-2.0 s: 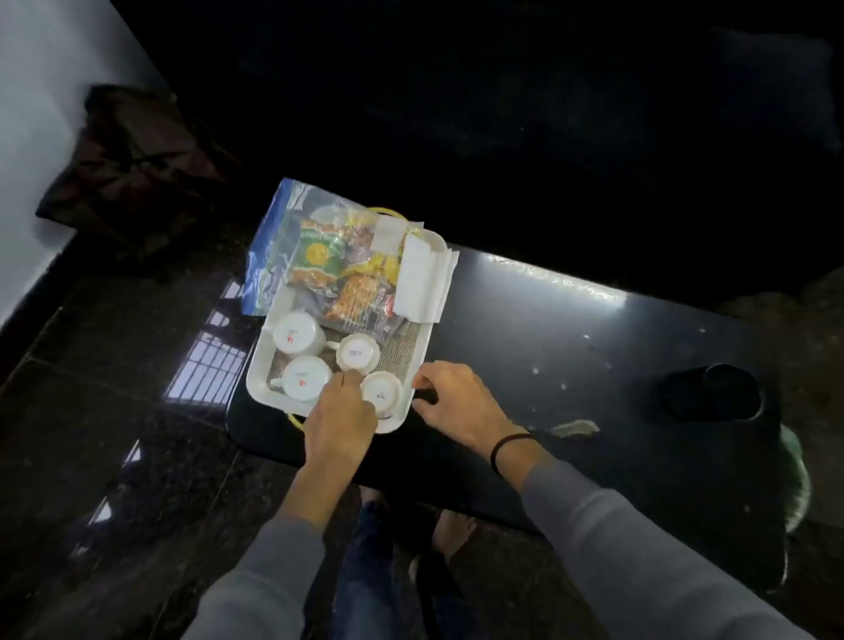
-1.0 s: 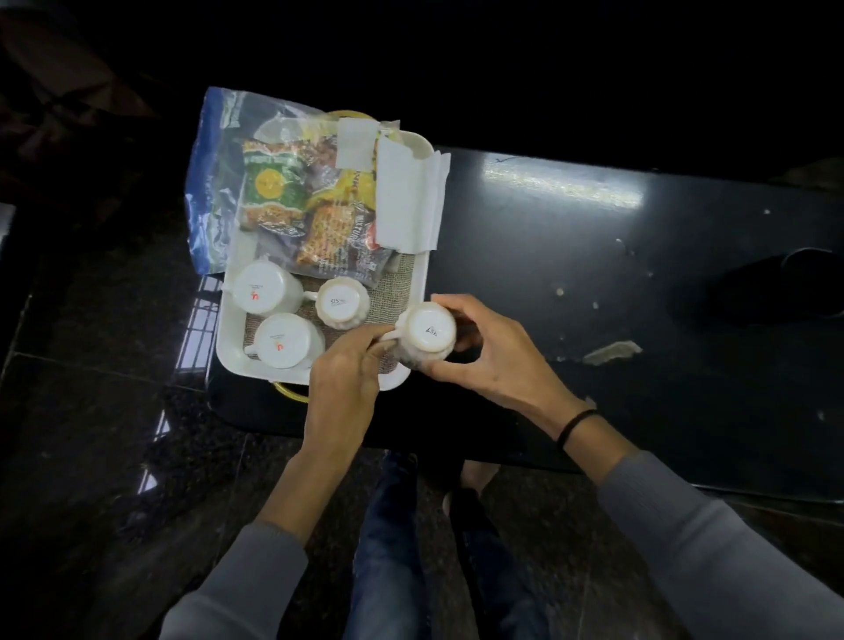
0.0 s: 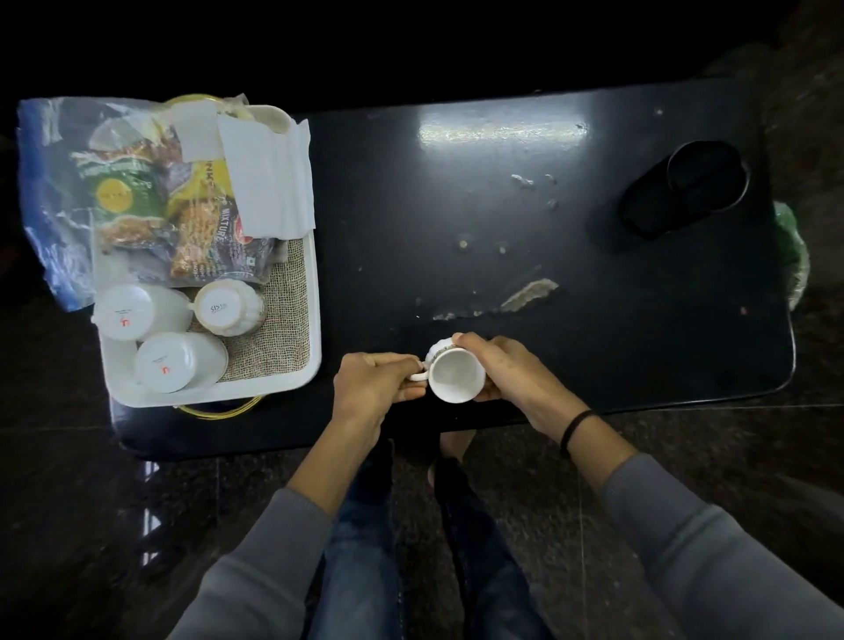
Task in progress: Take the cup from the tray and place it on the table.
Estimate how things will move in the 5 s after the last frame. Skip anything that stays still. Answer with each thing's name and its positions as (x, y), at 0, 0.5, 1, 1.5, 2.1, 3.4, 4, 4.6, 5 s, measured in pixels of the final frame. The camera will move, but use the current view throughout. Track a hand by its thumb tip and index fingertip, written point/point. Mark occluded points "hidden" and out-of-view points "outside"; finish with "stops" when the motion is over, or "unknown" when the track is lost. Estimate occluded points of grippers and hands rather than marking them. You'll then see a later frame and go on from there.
small fluted white cup: (228, 307) (228, 307) (228, 307) (228, 307) (253, 301) (568, 328) (545, 357) (538, 362) (538, 362)
left hand: (419, 365)/(421, 365) (416, 360)/(421, 360) (400, 344)/(415, 345) (253, 302)/(256, 287) (261, 316)/(236, 276) (523, 359)/(514, 304) (510, 378)/(502, 320) (446, 330)/(434, 290) (229, 360)/(200, 320)
right hand: (452, 332)/(462, 360) (463, 327)/(470, 360) (450, 311)/(465, 331) (292, 287)/(302, 293) (268, 296)/(251, 290) (548, 342)/(571, 312) (521, 381)/(552, 339) (459, 329)/(478, 299) (234, 347)/(236, 312)

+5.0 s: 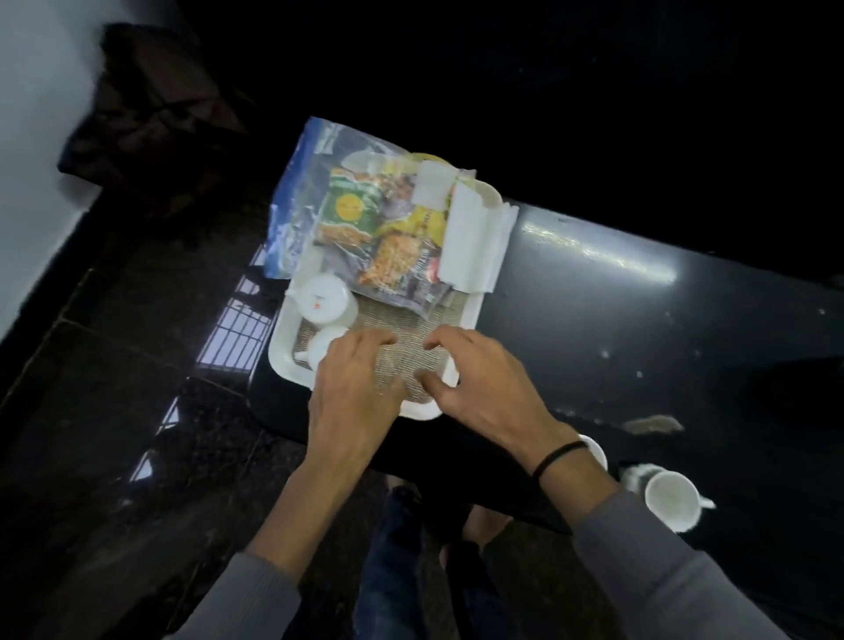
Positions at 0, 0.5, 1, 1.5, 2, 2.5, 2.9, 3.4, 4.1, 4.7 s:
white mug: (324, 347) (356, 359) (408, 347) (565, 339) (615, 374) (595, 392) (591, 383) stops
white mug: (326, 301) (326, 301) (326, 301) (326, 301) (326, 301) (326, 301) (326, 301) (326, 301) (336, 301) (347, 304)
left hand: (401, 378)/(394, 336) (367, 381)/(341, 338) (430, 365)/(403, 323) (596, 326)/(537, 298) (583, 359)/(578, 344) (579, 373)/(582, 372) (565, 366)/(570, 361) (547, 348)/(551, 348) (355, 321)/(319, 275) (377, 303)/(331, 283)
right hand: (417, 371)/(424, 341) (357, 372)/(362, 332) (404, 340)/(407, 315) (587, 290)/(551, 309) (614, 341)/(591, 362) (592, 356)/(580, 388) (622, 353)/(608, 374) (618, 337)/(613, 358) (351, 302)/(347, 289) (383, 307)/(384, 302)

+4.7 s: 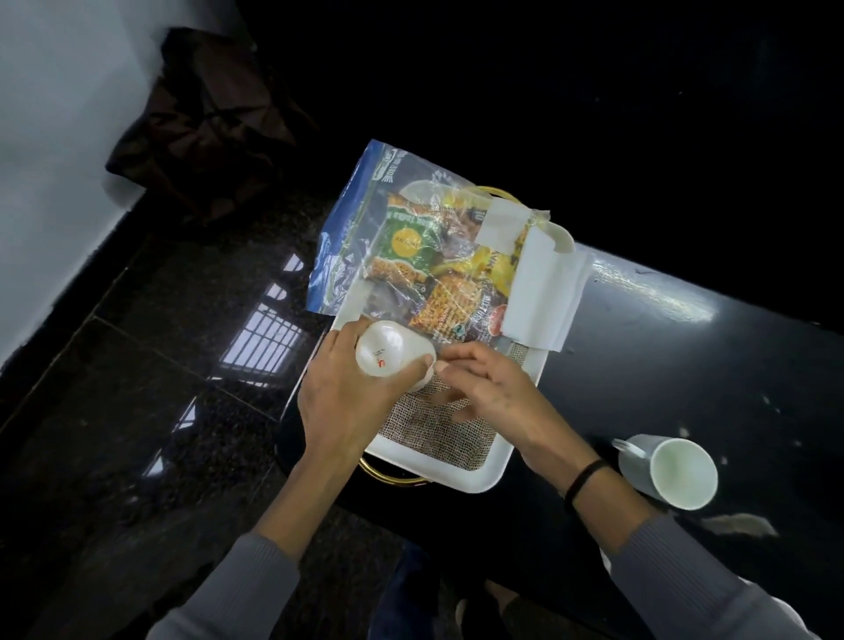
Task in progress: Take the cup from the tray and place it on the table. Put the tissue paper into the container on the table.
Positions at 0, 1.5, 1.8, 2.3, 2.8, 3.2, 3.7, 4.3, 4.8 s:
white mug: (394, 354) (796, 528) (779, 527) stops
white tissue paper: (546, 288) (546, 288) (546, 288) (546, 288) (546, 288) (546, 288) (546, 288) (554, 280) (617, 312)
left hand: (431, 359)/(378, 328) (735, 488)/(739, 460) (733, 486)/(733, 460) (724, 484)/(722, 457) (702, 414)/(697, 390) (565, 319)/(567, 302) (528, 283)/(500, 259) (539, 282)/(523, 298) (623, 290)/(629, 273)
right hand: (436, 362)/(434, 353) (780, 559)/(816, 506) (761, 554)/(797, 504) (753, 556)/(795, 489) (724, 435)/(736, 385) (568, 337)/(576, 297) (535, 325)/(529, 270) (554, 318)/(551, 263) (619, 335)/(673, 259)

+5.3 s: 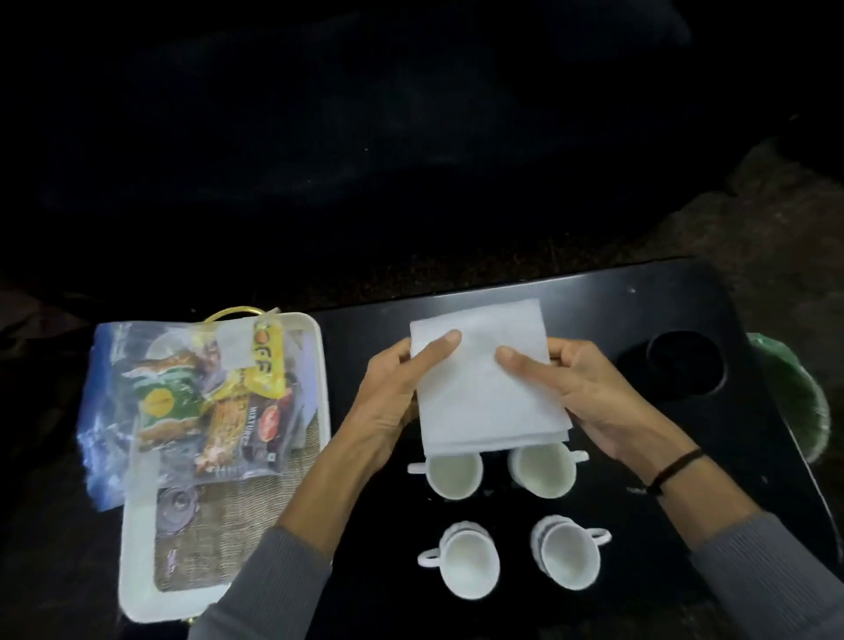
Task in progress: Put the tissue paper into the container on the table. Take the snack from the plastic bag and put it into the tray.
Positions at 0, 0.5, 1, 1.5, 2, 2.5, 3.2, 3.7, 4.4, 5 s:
white tissue paper: (487, 376) (615, 371) (724, 380) (679, 359) (679, 353) stops
clear zip plastic bag: (189, 406) (189, 406) (189, 406) (189, 406) (189, 406) (189, 406) (189, 406) (202, 390) (141, 385) (96, 461)
left hand: (458, 341)/(459, 347) (590, 363)/(584, 351) (619, 361)/(626, 362) (614, 358)/(625, 359) (623, 354)/(633, 356) (598, 350)/(606, 349) (153, 459)/(158, 441) (99, 445)/(76, 427) (67, 501)/(56, 469) outside
right hand: (503, 353)/(492, 356) (636, 382)/(624, 358) (800, 398)/(753, 359) (717, 348)/(709, 351) (715, 355)/(711, 348) (672, 345)/(676, 318) (202, 460)/(210, 450) (137, 460)/(143, 461) outside/(70, 440) outside/(26, 498)

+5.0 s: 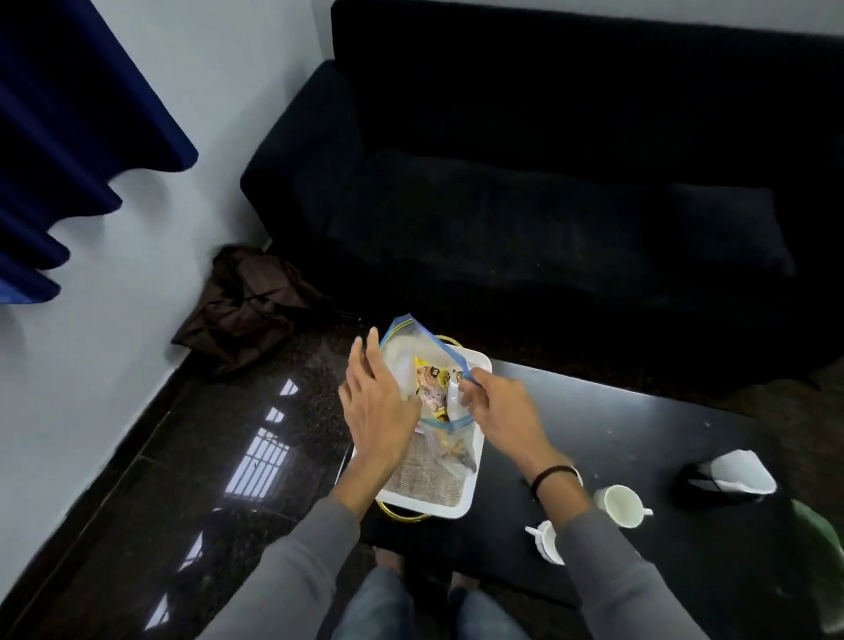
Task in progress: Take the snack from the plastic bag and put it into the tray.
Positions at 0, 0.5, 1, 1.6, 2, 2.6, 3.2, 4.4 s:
clear zip plastic bag: (430, 389) (451, 412) (496, 406) (474, 383) (475, 393) (465, 414) (447, 428) (417, 473)
green snack packet: hidden hidden hidden (420, 396) (421, 385) (414, 392) (429, 392) (445, 365)
left hand: (416, 393)/(373, 333) (444, 360)/(434, 362) (453, 382)/(468, 403) (410, 373)/(441, 388) (403, 364)/(411, 376) (379, 376)/(398, 391) (380, 400)/(389, 407) (352, 419)/(361, 419)
right hand: (468, 380)/(467, 390) (484, 353)/(487, 365) (473, 363)/(471, 380) (547, 312)/(501, 324) (445, 382)/(454, 365) (428, 409)/(420, 401) (432, 420)/(437, 430) (453, 362)/(453, 365)

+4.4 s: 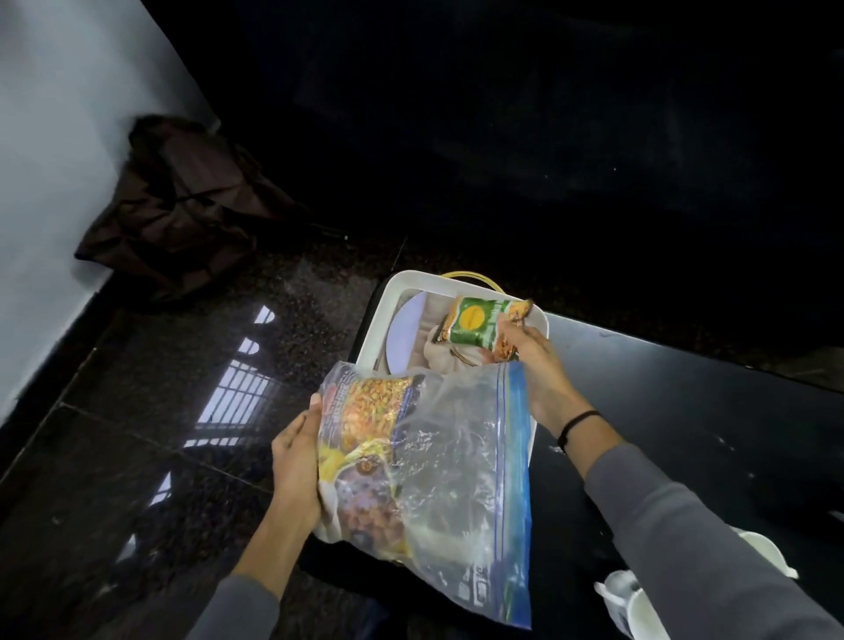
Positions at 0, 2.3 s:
clear zip plastic bag: (425, 478) (457, 451)
dark snack mixture packet: (372, 409) (488, 399)
left hand: (326, 406)/(339, 409) (355, 381)/(371, 394)
right hand: (496, 320)/(493, 324) (535, 398)/(512, 406)

